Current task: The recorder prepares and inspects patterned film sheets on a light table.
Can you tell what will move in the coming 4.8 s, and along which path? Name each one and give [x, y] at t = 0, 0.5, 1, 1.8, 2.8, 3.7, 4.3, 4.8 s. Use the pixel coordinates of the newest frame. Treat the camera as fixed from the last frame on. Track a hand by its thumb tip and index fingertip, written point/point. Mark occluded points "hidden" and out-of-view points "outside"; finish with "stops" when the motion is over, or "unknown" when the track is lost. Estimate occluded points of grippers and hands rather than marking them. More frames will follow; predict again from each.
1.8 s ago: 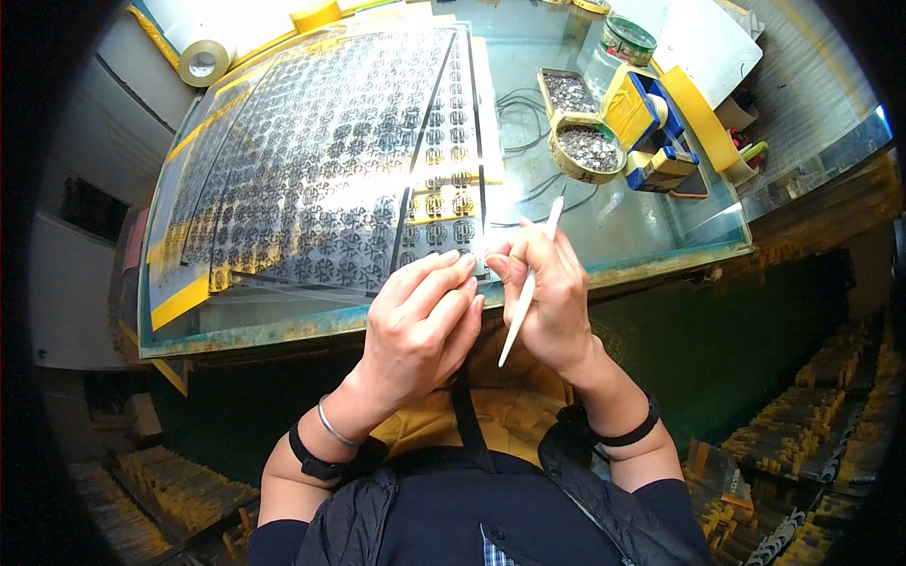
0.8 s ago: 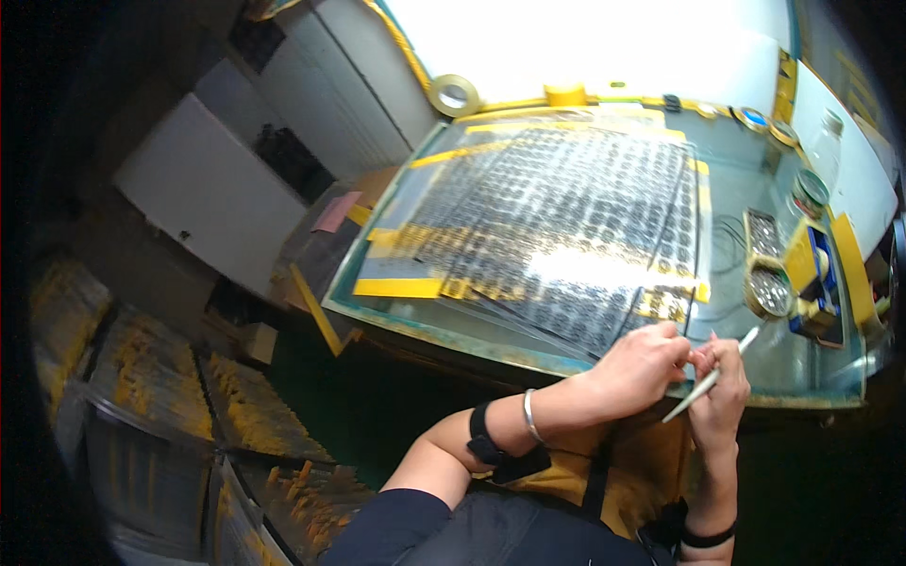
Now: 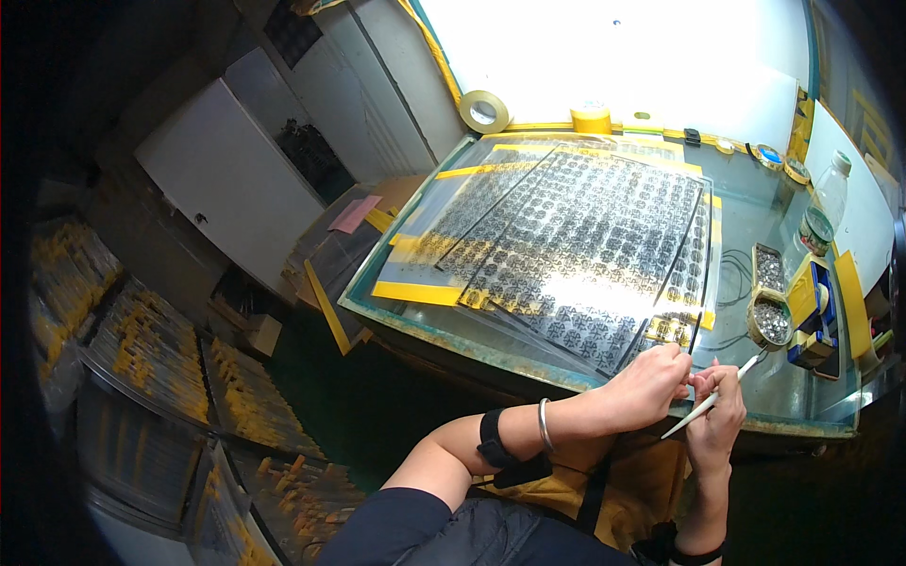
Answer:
white craft knife: [709, 402] [710, 400] [704, 400] [722, 416] [825, 467] [807, 490] [674, 419] [596, 459]
black-bordered patterned film sheets: [595, 250] [594, 249] [588, 252] [631, 254] [631, 254] [602, 264] [609, 262] [588, 291]
left hand: [681, 389]/[677, 378] [683, 391]/[680, 379] [675, 391]/[676, 378] [763, 305]/[766, 299] [603, 322]/[611, 312] [523, 308]/[518, 280] [544, 386]/[552, 350] [494, 364]/[497, 369]
right hand: [699, 379]/[709, 386] [700, 378]/[710, 385] [696, 376]/[706, 385] [714, 382]/[721, 394] [830, 429]/[833, 436] [825, 458]/[826, 455] [648, 425]/[658, 392] [576, 462]/[571, 448]

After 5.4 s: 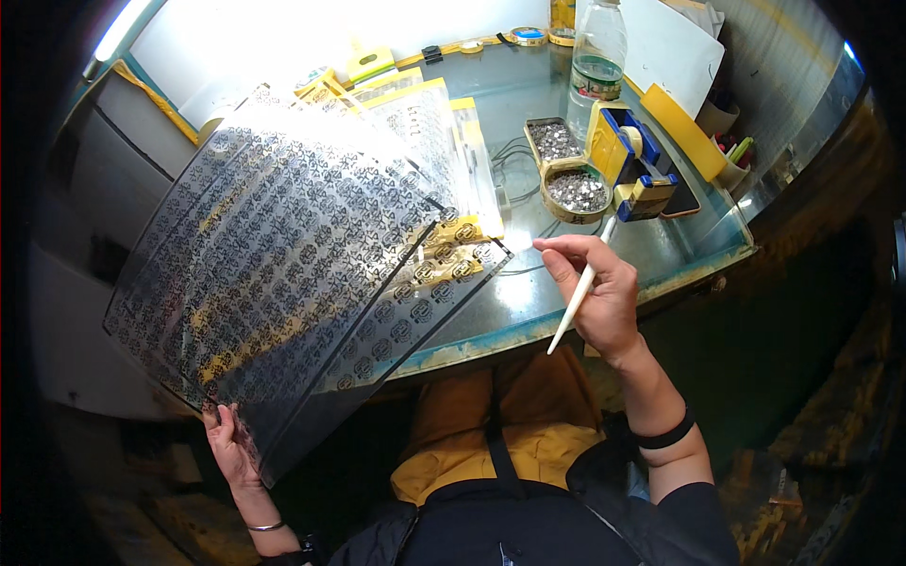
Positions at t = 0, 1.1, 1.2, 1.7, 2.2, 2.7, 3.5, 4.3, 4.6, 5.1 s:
white craft knife: [582, 287] [543, 290] [536, 291] [524, 280] [526, 284] [518, 272] [536, 277] stops
black-bordered patterned film sheets: [290, 269] [389, 299] [382, 298] [390, 290] [396, 310] [254, 227] [383, 137] [396, 144] stops
left hand: [221, 406]/[216, 386] [370, 471]/[369, 471] [374, 468]/[371, 469] [215, 386]/[230, 378] [284, 370]/[284, 355] [186, 319]/[192, 300] [316, 197]/[327, 214] [250, 387]/[218, 346] [266, 369]/[233, 334] [348, 333]/[358, 259]
right hand: [544, 256]/[547, 242] [505, 291]/[520, 257] [501, 297]/[516, 262] [529, 282]/[506, 271] [532, 288]/[515, 280] [500, 265]/[525, 251] [512, 260]/[535, 263] [512, 277]/[530, 274] [519, 270]/[534, 270] [511, 274]/[532, 272]

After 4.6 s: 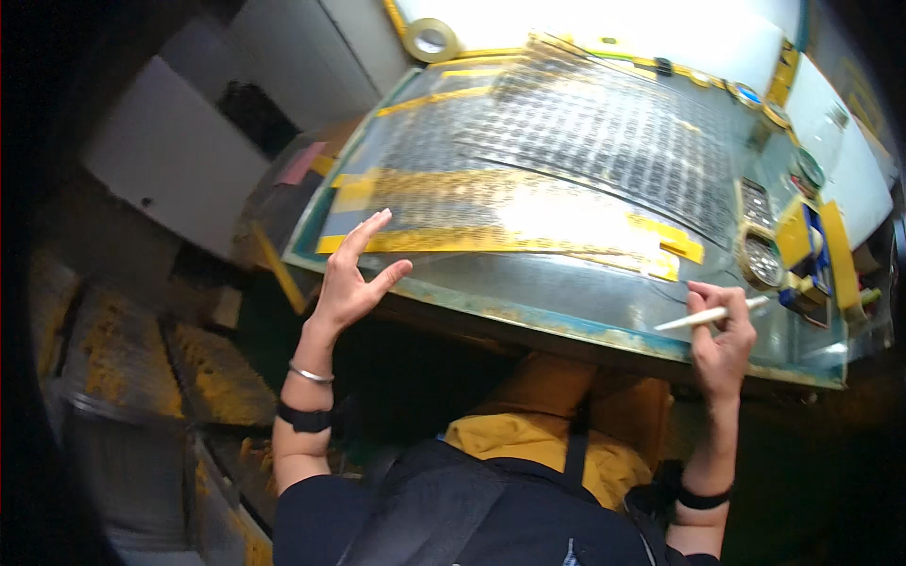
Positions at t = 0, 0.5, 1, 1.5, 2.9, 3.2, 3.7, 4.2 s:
white craft knife: [709, 314] [707, 312] [647, 328] [634, 365] [721, 310] [721, 308] [721, 328] [731, 335]
clear film sheet with fine pattern: [474, 212] [471, 214] [487, 217] [496, 244] [328, 55] [527, 192] [552, 200] [552, 200]
round tin of silver bits: [760, 260] [760, 260] [760, 260] [760, 260] [760, 260] [760, 260] [760, 260] [737, 254]
left hand: [406, 266]/[389, 218] [517, 273]/[559, 213] [393, 334]/[387, 272] [393, 321]/[388, 318] [249, 210]/[253, 210] [561, 265]/[570, 247] [671, 206]/[697, 196] [729, 216]/[754, 226]
right hand: [690, 296]/[701, 303] [685, 296]/[700, 303] [622, 331]/[645, 310] [609, 360]/[610, 357] [701, 288]/[716, 299] [698, 288]/[714, 302] [695, 303]/[714, 317] [701, 306]/[725, 320]

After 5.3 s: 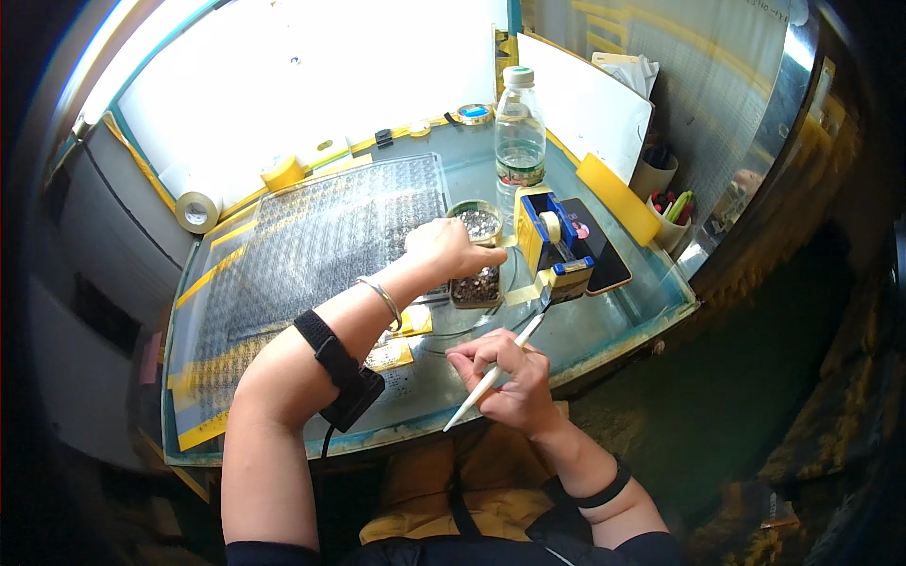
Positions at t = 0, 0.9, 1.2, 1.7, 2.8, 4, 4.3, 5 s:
white craft knife: [494, 372] [487, 400] [456, 442] [444, 444] [444, 449] [425, 431] stops
clear film sheet with fine pattern: [290, 340] [306, 378] [304, 383] [304, 383] [304, 383] [308, 372] stops
left hand: [499, 259]/[447, 254] [385, 461]/[358, 422] [382, 453]/[366, 421] unknown
right hand: [454, 361]/[478, 366] [481, 400]/[457, 348] [429, 435]/[422, 423] [417, 436]/[407, 428] [416, 438]/[408, 435] [393, 404]/[388, 398] stops

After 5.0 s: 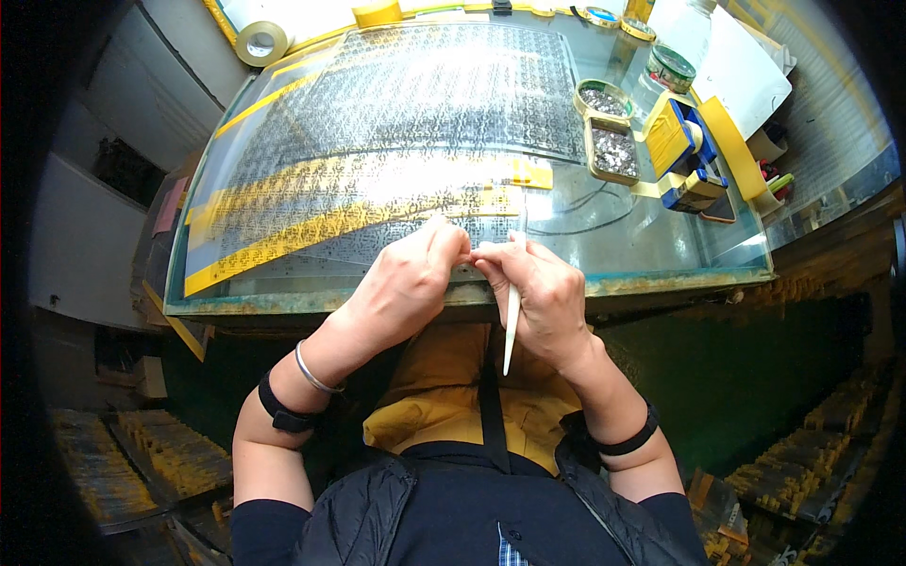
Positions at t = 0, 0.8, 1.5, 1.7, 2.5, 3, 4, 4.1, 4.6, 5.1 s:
white craft knife: [512, 301] [539, 279] [544, 278] [545, 278] [731, 322] [745, 335] [754, 342] [747, 335] [738, 350] [598, 330]
left hand: [453, 255]/[456, 249] [457, 256]/[455, 254] [468, 276]/[466, 264] [468, 277]/[463, 265] [440, 271]/[442, 269] [603, 142]/[607, 131] [571, 144]/[578, 132] [519, 194]/[536, 177] [430, 298]/[431, 239] [483, 325]/[497, 265]
right hand: [481, 265]/[485, 256] [493, 268]/[503, 248] [508, 265]/[513, 251] [506, 265]/[514, 249] [719, 268]/[734, 270] [736, 287]/[744, 292] [751, 303]/[761, 308] [744, 305]/[756, 309] [736, 311]/[748, 303] [557, 310]/[555, 279]

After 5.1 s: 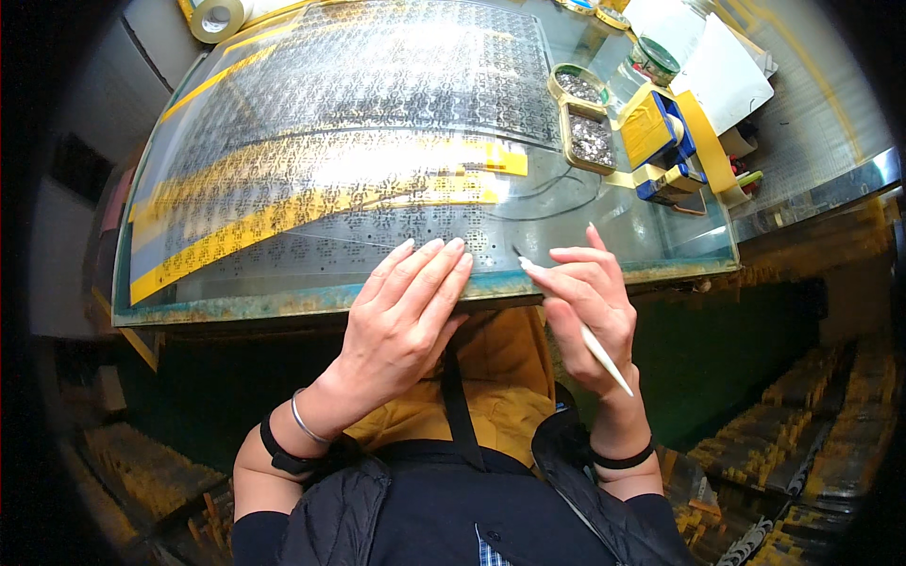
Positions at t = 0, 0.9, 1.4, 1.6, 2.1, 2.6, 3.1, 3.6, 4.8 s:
white craft knife: [578, 325] [541, 332] [516, 344] [514, 345] [542, 278] [536, 284] [533, 285] [535, 287] [552, 281]
clear film sheet with fine pattern: [340, 201] [340, 201] [340, 201] [340, 201] [333, 185] [344, 176] [344, 176] [340, 193] [342, 201]
left hand: [450, 320]/[467, 257] [453, 312]/[473, 249] [453, 316]/[471, 256] [453, 313]/[470, 257] [468, 252]/[473, 243] [467, 254]/[476, 240] [464, 251]/[477, 236] [458, 282]/[471, 254] [464, 286]/[468, 266]
right hand: [533, 304]/[531, 273] [508, 300]/[513, 289] [498, 304]/[500, 301] [494, 304]/[497, 296] [509, 232]/[511, 224] [506, 240]/[513, 231] [512, 240]/[514, 231] [498, 258]/[511, 253] [533, 238]/[548, 255]

